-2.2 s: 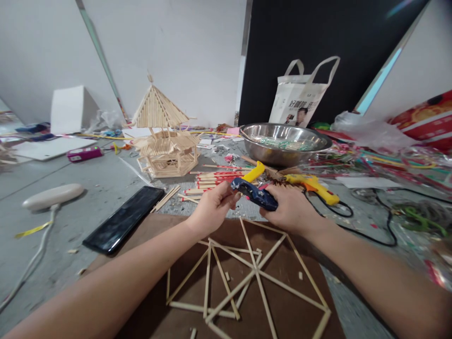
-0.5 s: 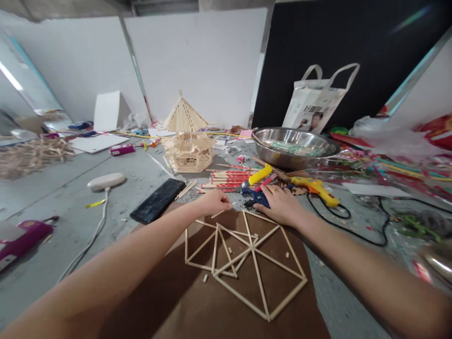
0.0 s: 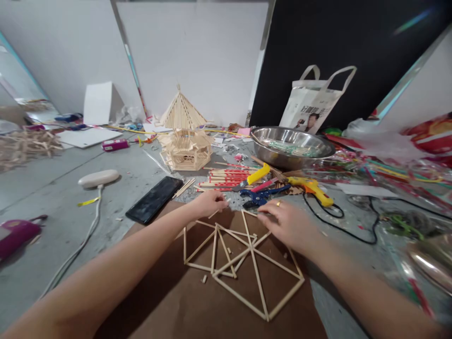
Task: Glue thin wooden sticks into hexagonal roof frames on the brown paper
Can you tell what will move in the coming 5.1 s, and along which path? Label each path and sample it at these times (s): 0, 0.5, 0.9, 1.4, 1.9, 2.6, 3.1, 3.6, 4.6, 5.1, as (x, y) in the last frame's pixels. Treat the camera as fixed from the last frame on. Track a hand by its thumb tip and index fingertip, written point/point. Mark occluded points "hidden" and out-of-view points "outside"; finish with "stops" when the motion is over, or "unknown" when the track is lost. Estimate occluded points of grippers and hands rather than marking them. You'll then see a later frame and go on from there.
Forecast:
thin wooden stick: (215, 213) (206, 227) (208, 235) (212, 234) (210, 236) (207, 228) (209, 230) (220, 253) (223, 264) (223, 264)
hexagonal stick frame: (252, 248) (251, 247) (251, 246) (258, 250) (265, 236) (268, 240) stops
half-hexagon stick frame: (215, 244) (215, 244) (215, 244) (219, 245) (215, 243) (214, 234) (216, 235) (215, 235) (203, 243) (201, 243)
left hand: (228, 204)/(224, 209) (208, 229)/(200, 230) (208, 236)/(200, 241) (208, 235)/(200, 240) (204, 237)/(199, 242) (204, 229)/(196, 232) (206, 230)/(199, 234) (210, 252)/(214, 250) (217, 269)/(224, 255) (217, 270)/(222, 256)
right hand: (262, 215)/(260, 213) (249, 241)/(249, 235) (252, 249)/(246, 241) (259, 250)/(255, 248) (267, 235)/(261, 235) (273, 239)/(265, 240) (258, 264)/(253, 267) (243, 297)/(236, 294) (244, 288)/(243, 295) (245, 287)/(243, 293)

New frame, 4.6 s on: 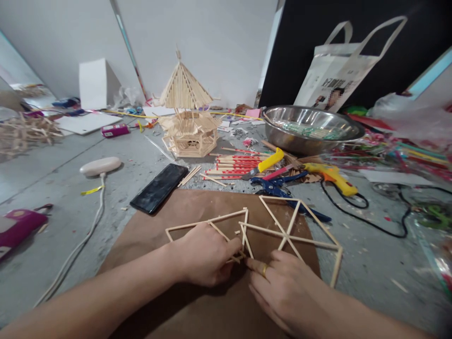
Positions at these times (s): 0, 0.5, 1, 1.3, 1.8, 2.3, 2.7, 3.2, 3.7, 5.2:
thin wooden stick: (234, 258) (235, 258) (234, 257) (235, 259) (235, 258) (235, 259) (235, 256) (217, 218) (214, 216) (208, 201)
hexagonal stick frame: (286, 236) (286, 235) (291, 232) (291, 232) (297, 238) stops
half-hexagon stick frame: (212, 235) (211, 236) (207, 240) (206, 255) (206, 263) (207, 263) (207, 263) (207, 263) (205, 258) (217, 233)
left hand: (229, 263)/(235, 248) (229, 265)/(234, 250) (231, 265)/(234, 250) (231, 263)/(232, 252) (221, 251)/(225, 254) (220, 252)/(225, 254) (225, 252)/(228, 249) (220, 218)/(214, 220) (220, 218)/(210, 223) (215, 204)/(214, 217)
right hand: (258, 284)/(257, 291) (260, 283)/(257, 289) (262, 277)/(257, 283) (260, 276)/(257, 280) (260, 275)/(258, 278) (258, 272)/(256, 275) (257, 256)/(243, 252) (245, 245)/(238, 239) (238, 238)/(243, 239) (250, 219)/(253, 223)

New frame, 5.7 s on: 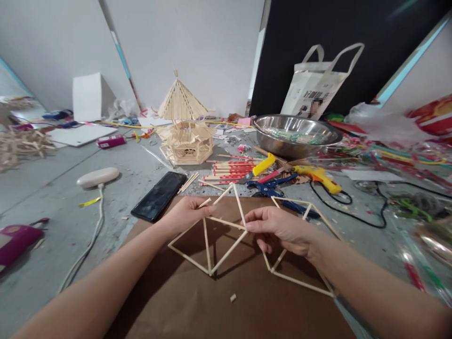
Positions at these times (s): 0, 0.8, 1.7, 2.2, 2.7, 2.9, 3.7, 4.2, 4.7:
thin wooden stick: (204, 203) (203, 202) (203, 197) (213, 199) (228, 220) (231, 224) (231, 229) (230, 224) (224, 229)
half-hexagon stick frame: (213, 230) (211, 228) (212, 221) (217, 215) (206, 208) (206, 207) (210, 209) stops
left hand: (215, 209)/(211, 220) (214, 207)/(201, 216) (211, 204)/(208, 196) (216, 203)/(211, 192) (229, 226)/(227, 214) (228, 228)/(233, 216) (227, 230)/(228, 227) (229, 225)/(231, 225) (223, 233)/(223, 223)
right hand: (245, 228)/(244, 227) (244, 228)/(245, 224) (241, 224)/(245, 220) (243, 225)/(247, 223) (234, 223)/(237, 221) (236, 222)/(237, 221) (249, 227)/(246, 229) (231, 292)/(232, 295) (259, 213)/(256, 214)

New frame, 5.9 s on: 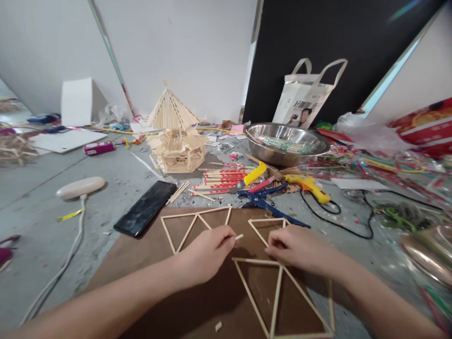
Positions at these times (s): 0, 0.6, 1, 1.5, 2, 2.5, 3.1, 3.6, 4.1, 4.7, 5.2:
thin wooden stick: (236, 238) (245, 242) (244, 247) (242, 249) (241, 250) (242, 249) (244, 248) (243, 244) stops
yellow hot glue gun: (307, 183) (307, 183) (307, 183) (307, 183) (307, 183) (307, 183) (305, 182) (314, 171) (297, 178) (293, 210) (288, 219)
left hand: (235, 239)/(234, 248) (253, 227)/(241, 236) (250, 232)/(241, 239) (250, 234)/(240, 238) (250, 234)/(240, 237) (250, 234)/(241, 237) (250, 234)/(240, 238) stops
right hand: (269, 246)/(277, 255) (272, 248)/(281, 258) (271, 248)/(279, 256) (271, 249)/(278, 255) (269, 248)/(278, 255) (268, 239)/(279, 245) (310, 190)/(317, 190) (319, 186)/(318, 188) (306, 190)/(299, 194) (288, 222)/(286, 223) (282, 233)/(278, 232)

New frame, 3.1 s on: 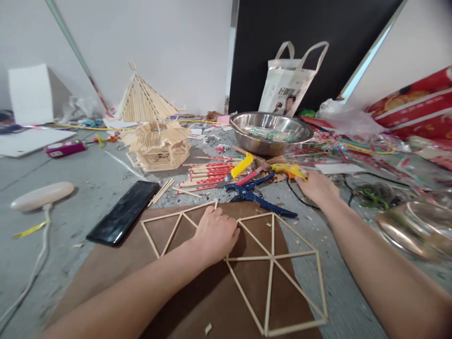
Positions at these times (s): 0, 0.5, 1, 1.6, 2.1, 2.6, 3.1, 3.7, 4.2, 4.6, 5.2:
thin wooden stick: (232, 243) (232, 239) (232, 239) (231, 239) (231, 239) (230, 239) (231, 237) (230, 233) stops
yellow hot glue gun: (291, 170) (299, 159) (281, 168) (278, 200) (273, 210) (271, 211) (270, 210) (263, 235) (258, 239) stops
right hand: (296, 178)/(303, 177) (304, 174)/(303, 175) (291, 179)/(285, 184) (274, 214)/(273, 214) (269, 225)/(265, 223) (269, 227)/(263, 223) (269, 226)/(260, 220) (264, 254)/(271, 251) (260, 258)/(270, 253) stops

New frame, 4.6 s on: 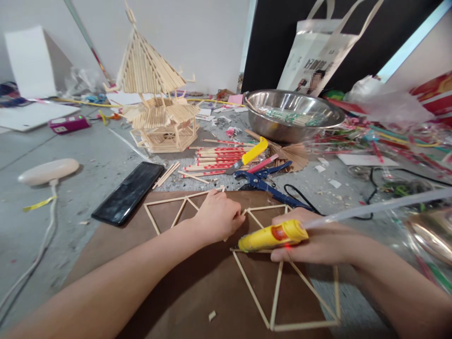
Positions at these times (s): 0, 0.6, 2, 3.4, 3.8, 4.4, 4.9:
thin wooden stick: (238, 223) (238, 224) (239, 231) stops
yellow hot glue gun: (275, 235) (275, 235) (321, 163) (324, 170) stops
right hand: (275, 255)/(284, 252) (274, 254)/(284, 250) (313, 165)/(318, 177) (263, 224)/(266, 229) (263, 224)/(267, 229) (253, 251)/(254, 255) (252, 250)/(254, 255)

